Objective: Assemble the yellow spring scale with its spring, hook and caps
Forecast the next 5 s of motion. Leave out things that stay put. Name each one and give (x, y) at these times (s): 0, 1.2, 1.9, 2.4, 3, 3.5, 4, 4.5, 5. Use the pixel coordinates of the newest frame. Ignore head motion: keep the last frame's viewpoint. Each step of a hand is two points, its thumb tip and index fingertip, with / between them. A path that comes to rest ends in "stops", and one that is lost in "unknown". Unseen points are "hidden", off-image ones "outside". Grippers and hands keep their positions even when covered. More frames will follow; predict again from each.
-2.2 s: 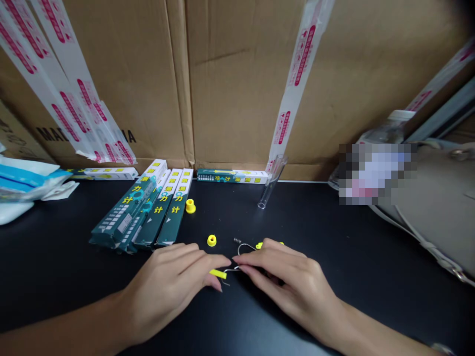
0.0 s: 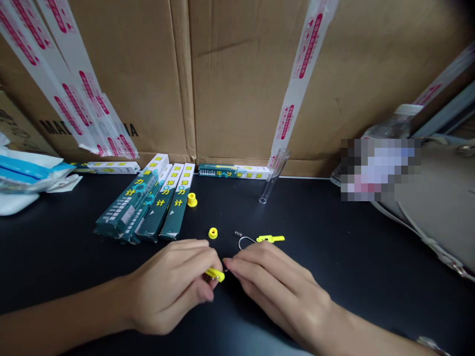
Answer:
yellow plunger rod with spring: (214, 274) (220, 283) (219, 274) (187, 248) (192, 253) (185, 255) (184, 255) (183, 255) (222, 281)
metal hook: (226, 267) (228, 278) (230, 275) (229, 272) (227, 276) (229, 281) (232, 286) (232, 285) (235, 282)
left hand: (217, 292)/(210, 294) (219, 286)/(213, 303) (215, 272)/(216, 287) (218, 272)/(212, 282) (206, 261)/(207, 289) (224, 273)/(213, 279) (215, 268)/(208, 291) (220, 268)/(206, 293) (216, 261)/(219, 277)
right hand: (245, 277)/(227, 266) (251, 297)/(231, 275) (235, 274)/(235, 282) (246, 271)/(235, 283) (222, 311)/(229, 281) (230, 287)/(234, 296) (230, 292)/(240, 307) (229, 292)/(240, 309) (235, 291)/(240, 296)

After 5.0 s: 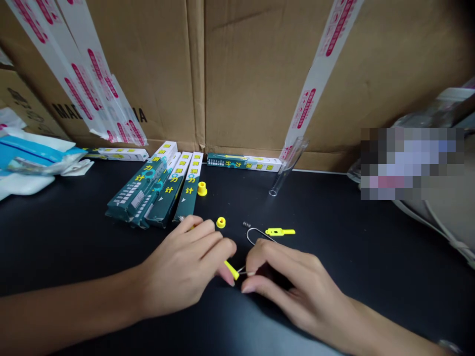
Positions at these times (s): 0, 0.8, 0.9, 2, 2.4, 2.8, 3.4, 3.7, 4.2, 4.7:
yellow plunger rod with spring: (230, 269) (232, 261) (232, 265) (238, 281) (239, 301) (238, 297) (244, 257) (236, 249) (236, 246) (228, 252)
metal hook: (244, 271) (251, 261) (249, 263) (247, 283) (233, 313) (230, 307) (245, 285) (249, 264) (255, 253) (262, 283)
left hand: (225, 249)/(226, 264) (232, 264)/(230, 262) (232, 266)/(230, 263) (222, 272)/(232, 294) (230, 277)/(221, 302) (226, 268)/(221, 296) (227, 252)/(234, 257) (227, 248)/(238, 240) (225, 246)/(227, 251) (220, 243)/(235, 238)
right hand: (244, 279)/(249, 285) (250, 270)/(250, 272) (246, 277)/(248, 273) (264, 280)/(256, 276) (260, 286)/(256, 279) (266, 290)/(256, 292) (266, 260)/(242, 261) (242, 272)/(235, 248) (251, 253)/(239, 244) (240, 270)/(236, 277)

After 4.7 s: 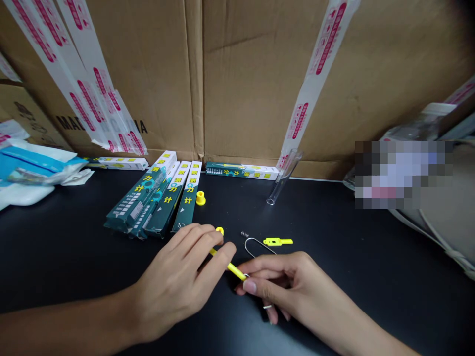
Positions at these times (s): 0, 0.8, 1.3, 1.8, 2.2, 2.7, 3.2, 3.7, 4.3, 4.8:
yellow plunger rod with spring: (226, 264) (226, 231) (209, 224) (205, 220) (194, 214) (199, 217) (205, 223) (202, 219) (205, 223) (207, 248)
metal hook: (260, 297) (256, 294) (239, 263) (237, 263) (192, 263) (202, 262) (204, 273) (201, 271) (194, 278) (184, 292)
left hand: (218, 255)/(233, 250) (229, 249)/(238, 240) (222, 229)/(225, 238) (218, 222)/(222, 224) (202, 208)/(211, 219) (207, 212)/(217, 224) (212, 213)/(228, 223) (211, 215)/(222, 212) (215, 217)/(220, 212) (218, 218)/(226, 218)
right hand: (238, 283)/(234, 290) (235, 268)/(231, 278) (233, 269)/(226, 275) (234, 268)/(228, 262) (240, 261)/(228, 260) (262, 253)/(247, 247) (268, 234)/(256, 224) (278, 224)/(266, 223) (276, 243)/(268, 241) (271, 234)/(274, 236)

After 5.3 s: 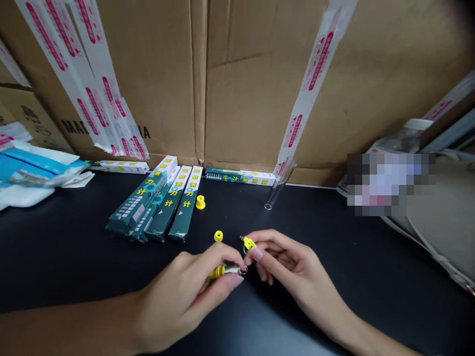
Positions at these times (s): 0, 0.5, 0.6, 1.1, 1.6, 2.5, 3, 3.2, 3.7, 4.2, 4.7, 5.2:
yellow plunger rod with spring: (221, 270) (222, 265) (222, 266) (216, 259) (217, 257) (215, 260) (200, 256) (200, 255) (183, 243) (181, 240) stops
metal hook: (202, 286) (216, 281) (218, 280) hidden hidden hidden (163, 267) (164, 264) (165, 260) hidden hidden hidden
flat yellow slotted piece: (250, 244) (247, 262) (248, 263) (246, 263) (247, 261) (255, 261) (255, 265) (255, 268) (254, 282) stops
left hand: (235, 275)/(244, 271) (228, 270)/(234, 282) (227, 269)/(231, 284) (226, 259)/(232, 257) (228, 259)/(235, 257) (227, 265)/(240, 263) (223, 264)/(227, 283) (222, 263)/(225, 284) (221, 267)/(225, 288) (218, 271)/(221, 293) stops
right hand: (250, 249)/(241, 245) (246, 263)/(237, 265) (245, 265)/(238, 269) (244, 264)/(234, 264) (245, 264)/(238, 266) (249, 264)/(244, 266) (249, 267)/(243, 269) (248, 273)/(242, 273) (245, 286)/(244, 285) (248, 285)/(246, 285) stops

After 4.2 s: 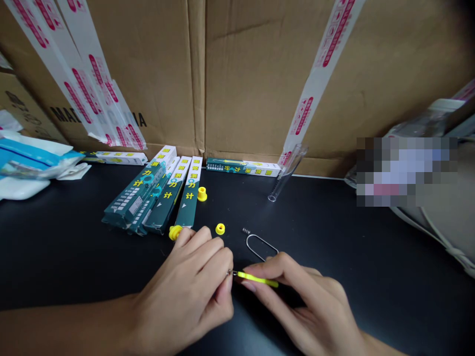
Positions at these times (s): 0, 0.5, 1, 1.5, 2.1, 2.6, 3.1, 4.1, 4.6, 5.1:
yellow plunger rod with spring: (179, 234) (178, 233) (177, 231) (177, 234) (175, 236) (174, 234) (176, 235) (178, 236) (179, 238) (171, 219)
flat yellow slotted piece: (258, 279) (260, 280) (260, 276) (248, 283) (247, 284) (252, 279) (256, 279) (256, 286) (247, 296) (265, 273)
left hand: (219, 267)/(223, 289) (220, 266)/(220, 290) (219, 264)/(219, 288) (223, 271)/(221, 294) (220, 270)/(219, 293) (219, 267)/(220, 289) (220, 276)/(220, 299) (221, 281)/(225, 304) (222, 280)/(224, 304) (225, 258)/(222, 273)
right hand: (251, 282)/(250, 282) (252, 284)/(249, 283) (253, 281)/(250, 283) (253, 287)/(251, 298) (259, 290)/(253, 305) (255, 280)/(249, 287) (263, 272)/(248, 285) (266, 279)/(253, 294) (257, 284)/(247, 297) (269, 267)/(261, 276)

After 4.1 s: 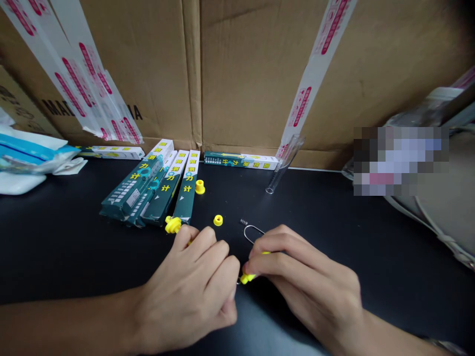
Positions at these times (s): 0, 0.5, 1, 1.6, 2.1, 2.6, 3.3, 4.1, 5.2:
yellow plunger rod with spring: (176, 226) (177, 228) (168, 209) (192, 188) (165, 180) (185, 186) (191, 189) (193, 192) (196, 192)
flat yellow slotted piece: (252, 272) (243, 282) (260, 259) (267, 222) (264, 216) (254, 225) (261, 222) stops
left hand: (218, 268)/(222, 290) (219, 267)/(221, 289) (221, 245)/(219, 260) (228, 220)/(226, 231) (204, 205)/(205, 220) (226, 215)/(224, 227) (229, 222)/(228, 230) (232, 230)/(231, 238) (232, 227)/(228, 236)
right hand: (262, 266)/(249, 278) (253, 270)/(243, 282) (265, 253)/(257, 261) (263, 223)/(261, 227) (260, 217)/(256, 220) (262, 225)/(251, 226) (266, 218)/(252, 225) stops

